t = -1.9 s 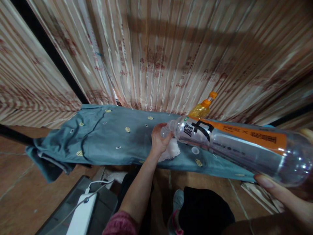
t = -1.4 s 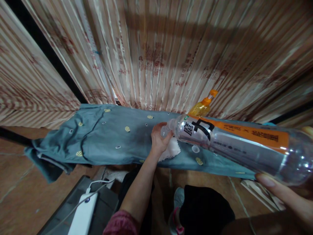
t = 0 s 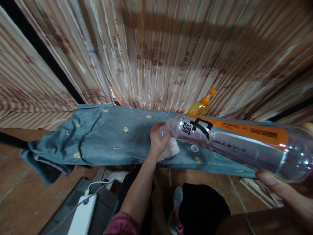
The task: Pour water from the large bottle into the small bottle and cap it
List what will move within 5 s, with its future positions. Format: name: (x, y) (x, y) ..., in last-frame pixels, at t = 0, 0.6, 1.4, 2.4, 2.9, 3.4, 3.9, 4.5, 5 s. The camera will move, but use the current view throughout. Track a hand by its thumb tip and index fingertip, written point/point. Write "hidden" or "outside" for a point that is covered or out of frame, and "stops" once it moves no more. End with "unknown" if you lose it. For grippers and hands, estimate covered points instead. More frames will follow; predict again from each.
large clear bottle with orange label: (240, 144) (235, 140) (235, 145) (214, 154) (197, 154) (178, 151) (148, 150) (130, 122) (135, 118)
left hand: (172, 130)/(166, 125) (170, 129)/(164, 124) (170, 130)/(165, 124) (171, 128)/(167, 125) (167, 127)/(166, 123) (146, 130)/(154, 123) (146, 156)/(142, 146) (138, 126)/(125, 119) (142, 125)/(128, 114)
right hand: (248, 174)/(311, 129) (251, 164)/outside (248, 173)/outside (224, 178)/(240, 160) (212, 180)/(199, 169) (195, 173)/(184, 165) (166, 163)/(159, 159) (166, 169)/(163, 159) (190, 172)/(187, 163)

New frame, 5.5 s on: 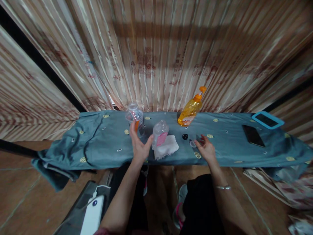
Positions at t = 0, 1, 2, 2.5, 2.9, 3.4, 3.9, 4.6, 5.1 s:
small clear bottle with pink label: (160, 134) (168, 130) stops
small black cap: (185, 136) (180, 124) (173, 125) stops
left hand: (153, 135)/(134, 121) (173, 138)/(166, 128) stops
right hand: (195, 139)/(199, 136) (179, 128)/(179, 121) (171, 129)/(174, 127) (175, 128)/(171, 127) (168, 128)/(173, 125) (175, 127)/(171, 125) unknown

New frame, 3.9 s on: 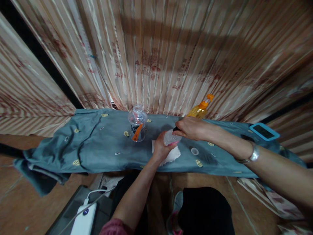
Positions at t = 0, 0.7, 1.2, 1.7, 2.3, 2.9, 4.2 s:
white paper tissue: (172, 154) (172, 154) (172, 154) (172, 154) (172, 154) (172, 154) (181, 138)

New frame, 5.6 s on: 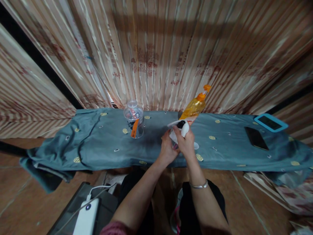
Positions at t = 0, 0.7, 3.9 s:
white paper tissue: (180, 131) (182, 142) hidden
right hand: (174, 126)/(176, 126) (171, 140)/(172, 139) unknown

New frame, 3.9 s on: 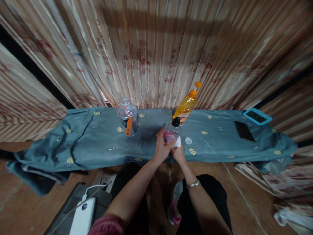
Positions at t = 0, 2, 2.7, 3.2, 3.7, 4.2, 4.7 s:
small clear bottle with pink label: (171, 134) (180, 120) (185, 118) (185, 118) (183, 120) stops
small black cap: (176, 121) (185, 110) (190, 105) stops
white bottle cap: (188, 140) (188, 140) (188, 140) (188, 140) (188, 140) (187, 143) (153, 118)
left hand: (175, 139)/(167, 128) (187, 129)/(176, 118) (191, 131)/(179, 120) (191, 132)/(180, 120) (172, 132)/(167, 122) (142, 123)/(111, 116) (139, 120)/(118, 111)

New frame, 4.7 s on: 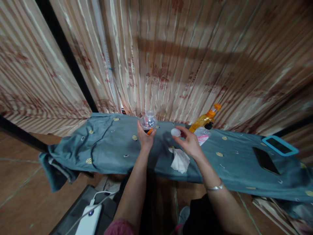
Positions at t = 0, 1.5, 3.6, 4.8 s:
large clear bottle with orange label: (148, 125) (162, 134) (167, 134) (169, 135)
white bottle cap: (176, 133) (179, 127) (171, 122) (175, 122)
white paper tissue: (180, 161) (180, 161) (174, 134) (176, 137)
left hand: (155, 130)/(138, 119) (168, 138)/(161, 126) (172, 145)/(159, 128) (172, 146)/(161, 128)
right hand: (172, 134)/(174, 128) (172, 129)/(176, 126) (178, 123)/(172, 119) (178, 128)/(173, 125)

